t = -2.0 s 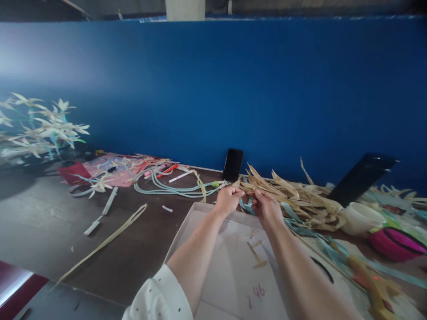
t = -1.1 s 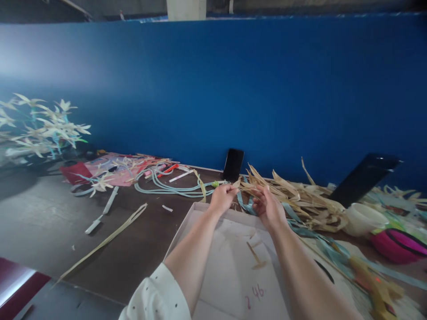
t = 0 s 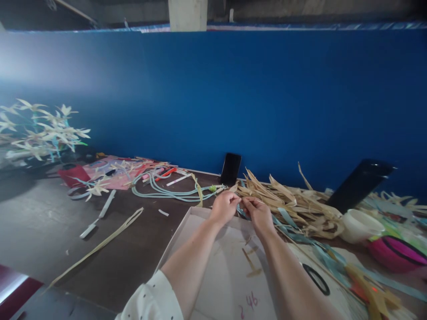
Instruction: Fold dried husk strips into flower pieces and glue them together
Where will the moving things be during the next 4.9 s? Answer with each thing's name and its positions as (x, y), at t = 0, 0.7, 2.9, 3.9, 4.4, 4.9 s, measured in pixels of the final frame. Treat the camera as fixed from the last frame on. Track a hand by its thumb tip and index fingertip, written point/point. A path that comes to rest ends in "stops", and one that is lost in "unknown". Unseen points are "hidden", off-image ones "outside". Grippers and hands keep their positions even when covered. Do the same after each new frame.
right hand: (243, 198)/(242, 201) (246, 201)/(247, 193) (247, 200)/(244, 203) (243, 201)/(242, 200) stops

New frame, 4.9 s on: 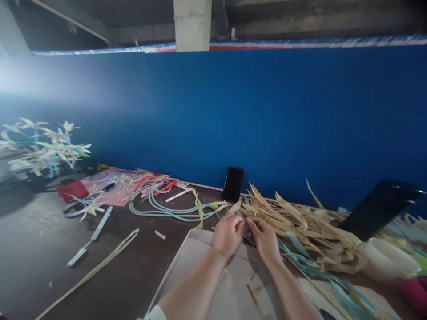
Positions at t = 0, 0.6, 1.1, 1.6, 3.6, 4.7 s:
black thermos lid: (400, 191) (400, 191) (400, 191) (400, 191) (319, 196) (312, 214)
left hand: (243, 222)/(245, 225) (243, 223)/(244, 229) (241, 221)/(243, 225) (242, 223)/(244, 225) (242, 225)/(245, 228) (237, 216)/(238, 218)
right hand: (249, 218)/(246, 220) (249, 219)/(246, 224) (255, 217)/(250, 220) (261, 215)/(262, 214) (312, 191)/(326, 189) (264, 215)/(263, 217)

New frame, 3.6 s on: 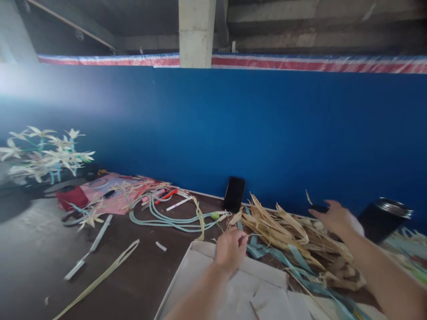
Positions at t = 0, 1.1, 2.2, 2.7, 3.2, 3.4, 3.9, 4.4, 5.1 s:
black thermos lid: (319, 209) (312, 227) stops
left hand: (244, 237)/(247, 240) (239, 227)/(240, 229) (241, 230)/(243, 232) (242, 232)/(243, 237) (243, 233)/(244, 238) (243, 233)/(244, 239) (244, 233)/(245, 238) stops
right hand: (313, 203)/(326, 202) (267, 228)/(265, 230) (248, 231)/(245, 227) (249, 230)/(246, 232) (250, 230)/(247, 231) (253, 228)/(248, 227) (264, 227)/(262, 224) (270, 225)/(264, 218) (257, 227)/(253, 228)

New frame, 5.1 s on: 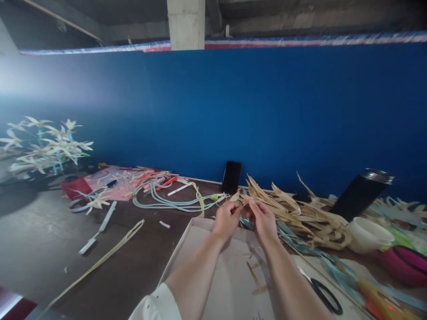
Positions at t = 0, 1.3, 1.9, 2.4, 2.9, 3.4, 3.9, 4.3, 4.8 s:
left hand: (240, 207)/(242, 210) (239, 203)/(241, 204) (236, 203)/(239, 202) (236, 204)/(238, 205) (237, 204)/(240, 200) (237, 205)/(239, 209) (241, 209)/(242, 212) (238, 206)/(240, 209) (240, 206)/(241, 206)

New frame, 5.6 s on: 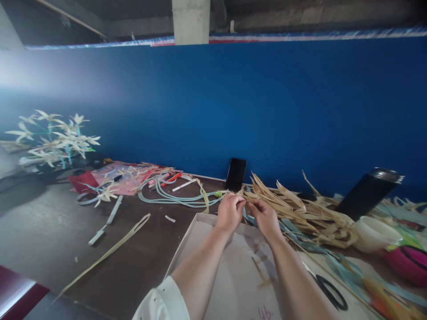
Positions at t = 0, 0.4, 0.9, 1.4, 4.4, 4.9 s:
left hand: (244, 202)/(245, 202) (244, 202)/(245, 203) (244, 202)/(245, 204) (242, 206)/(244, 209) stops
right hand: (250, 202)/(247, 203) (251, 202)/(248, 203) (250, 202)/(248, 204) (253, 199)/(252, 190) unknown

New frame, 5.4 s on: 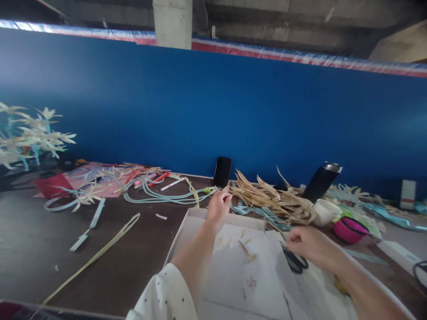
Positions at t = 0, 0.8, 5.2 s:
left hand: (229, 196)/(231, 197) (221, 187)/(222, 187) (238, 210)/(236, 210)
right hand: (283, 240)/(284, 243) (221, 218)/(220, 218) (188, 198)/(188, 199)

